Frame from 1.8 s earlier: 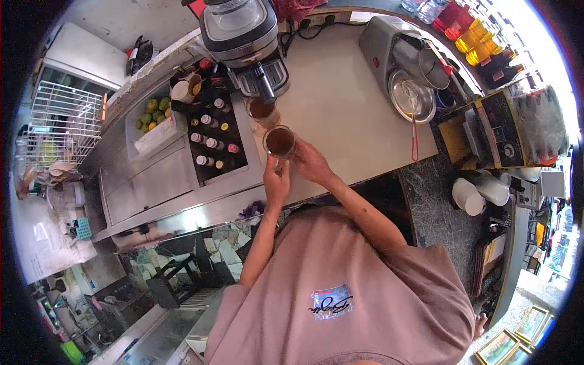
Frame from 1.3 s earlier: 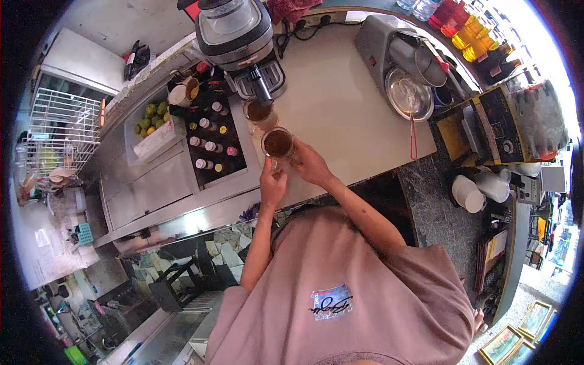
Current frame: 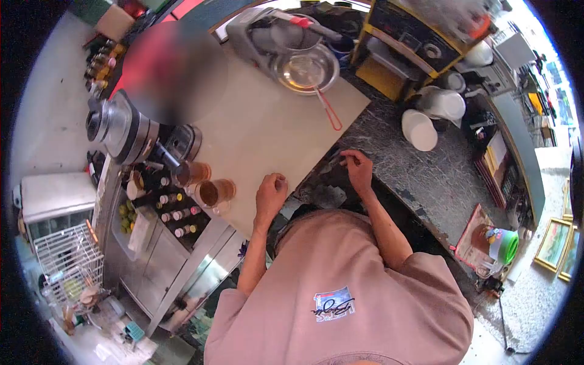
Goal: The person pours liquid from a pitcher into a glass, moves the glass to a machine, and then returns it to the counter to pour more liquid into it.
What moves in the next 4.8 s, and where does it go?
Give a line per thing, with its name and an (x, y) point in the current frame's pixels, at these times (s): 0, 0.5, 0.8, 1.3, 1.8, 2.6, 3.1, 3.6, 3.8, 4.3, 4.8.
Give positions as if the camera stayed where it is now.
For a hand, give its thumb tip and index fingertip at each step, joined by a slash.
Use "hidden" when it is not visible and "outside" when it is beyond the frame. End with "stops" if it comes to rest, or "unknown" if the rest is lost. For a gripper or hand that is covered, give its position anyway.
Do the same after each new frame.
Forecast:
clear glass mug: hidden hidden hidden (493, 268) (453, 269) (463, 187) (462, 179) stops
plastic pitcher with green lid: (495, 243) (495, 243) (495, 243) (495, 243) (495, 243) (499, 243) (502, 240) (498, 218) (496, 208) (491, 200) (493, 200)
left hand: (285, 183)/(282, 179) (367, 176)/(364, 171) (420, 185)/(419, 182) (446, 202)/(444, 195) (450, 246)/(457, 228) (466, 198)/(476, 173) (468, 191)/(471, 165) (457, 203)/(452, 183) (455, 203)/(452, 187) (453, 195)/(452, 189) (451, 193)/(450, 189)
right hand: (346, 157)/(342, 153) (415, 176)/(413, 171) (455, 228)/(455, 224) (494, 261)/(499, 266) (464, 279)/(460, 274) (501, 262)/(497, 263) (509, 259)/(505, 257) (517, 232)/(512, 243) (515, 221)/(511, 231) (510, 206)/(506, 211) (510, 204)/(508, 209)

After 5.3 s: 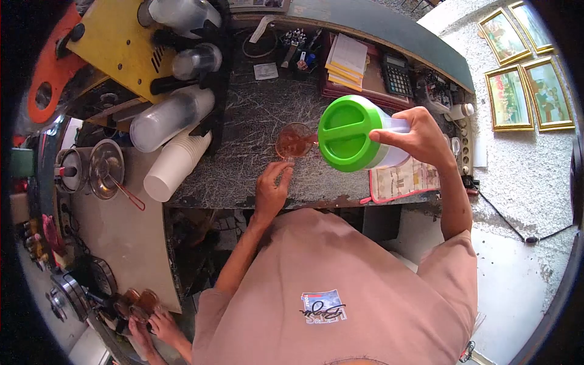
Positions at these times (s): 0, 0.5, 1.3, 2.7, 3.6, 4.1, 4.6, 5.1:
clear glass mug: (294, 142) (294, 142) (294, 142) (294, 141) (297, 141) (298, 140) (290, 139) (242, 119)
plastic pitcher with green lid: (360, 135) (362, 136) (364, 134) (353, 141) (420, 151) stops
left hand: (290, 170)/(290, 163) (290, 169)/(290, 164) (290, 170)/(290, 165) (291, 169)/(290, 165) (291, 168)/(290, 167) (307, 155)/(280, 126) (302, 151)/(280, 121) (259, 128)/(231, 104)
right hand: (372, 137)/(381, 136) (375, 138)/(388, 139) (375, 137)/(389, 137) (376, 147)/(382, 149) (446, 172)/(441, 161) (379, 168)/(393, 162) (287, 150)/(294, 125) (245, 136)/(251, 110)

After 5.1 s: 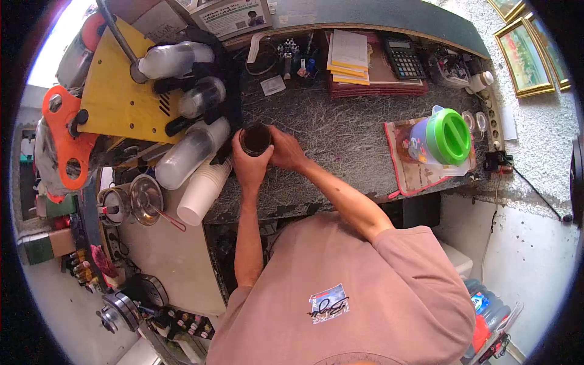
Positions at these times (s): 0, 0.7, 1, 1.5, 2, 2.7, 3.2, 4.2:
clear glass mug: (467, 121) (467, 121) (467, 121) (469, 122) (475, 163) (307, 162) stops
plastic pitcher with green lid: (438, 138) (438, 138) (438, 138) (438, 138) (438, 138) (438, 138) (438, 137) (355, 158)
left hand: (272, 145)/(242, 128) (288, 170)/(277, 153) (328, 187)/(324, 175) (340, 193)/(340, 184) (404, 201)/(388, 142) (322, 168)/(294, 144) (328, 169)/(290, 145) (315, 184)/(318, 188)
right hand: (263, 153)/(264, 127) (344, 181)/(348, 172) (478, 163)/(480, 160) (457, 120)/(472, 113) (479, 193)/(498, 166) (451, 172)/(468, 174) (466, 149)/(456, 153) (359, 158)/(377, 154)

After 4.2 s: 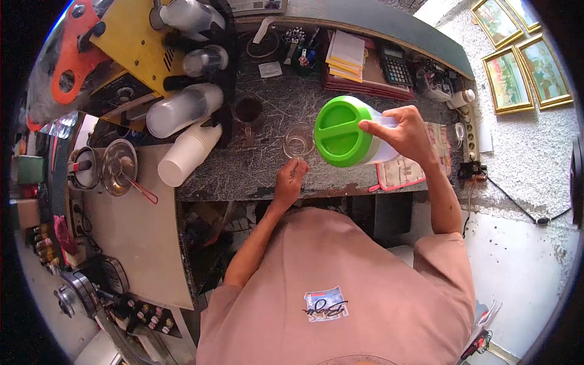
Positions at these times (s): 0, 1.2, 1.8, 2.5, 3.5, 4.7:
plastic pitcher with green lid: (353, 132) (349, 127) (347, 127) (348, 127) (374, 130) (425, 141)
left hand: (304, 163)/(305, 169) (305, 166)/(305, 167) (306, 165)/(304, 167) (306, 165)/(302, 168) (304, 164)/(305, 166) (316, 152)/(286, 128)
right hand: (363, 126)/(375, 130) (345, 122)/(368, 121) (344, 122)/(366, 117) (344, 123)/(365, 116) (398, 127)/(397, 142) (353, 148)/(366, 134)

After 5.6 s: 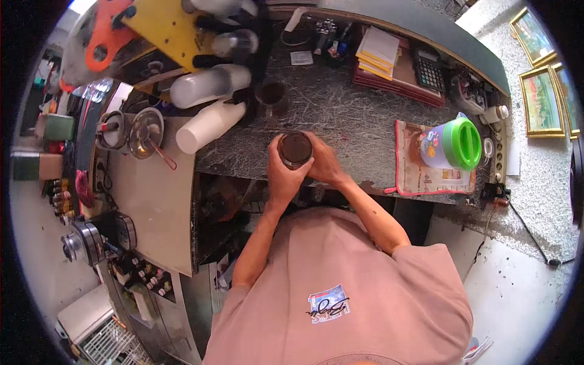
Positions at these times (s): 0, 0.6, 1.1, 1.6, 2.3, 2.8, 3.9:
clear glass mug: (295, 150) (196, 202) (153, 237) (144, 259) (131, 255) stops
left hand: (312, 158)/(282, 134) (209, 209)/(177, 195) (159, 236)/(140, 235) (146, 255)/(134, 263) (134, 252)/(123, 257) (134, 253)/(121, 251) (138, 253)/(134, 252)
right hand: (296, 161)/(300, 133) (208, 211)/(199, 183) (164, 241)/(152, 223) (158, 261)/(142, 249) (142, 256)/(132, 248) (142, 255)/(129, 243) (141, 261)/(131, 243)

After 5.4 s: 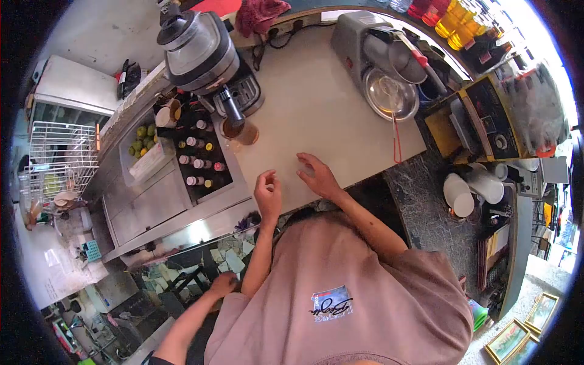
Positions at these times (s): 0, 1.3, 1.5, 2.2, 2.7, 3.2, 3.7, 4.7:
clear glass mug: hidden (468, 214) (465, 219) (389, 206) (314, 174) (273, 169) (256, 168) (254, 161)
left hand: (277, 178)/(273, 171) (465, 230)/(473, 200) (460, 232)/(469, 204) (384, 226)/(386, 190) (314, 193)/(303, 161) (277, 186)/(258, 159) (260, 185)/(245, 161) (252, 169)/(248, 158)
right hand: (299, 173)/(300, 153) (457, 214)/(471, 205) (454, 219)/(467, 211) (379, 211)/(397, 191) (309, 184)/(317, 158) (271, 178)/(273, 155) (254, 179)/(257, 156) (250, 184)/(261, 143)

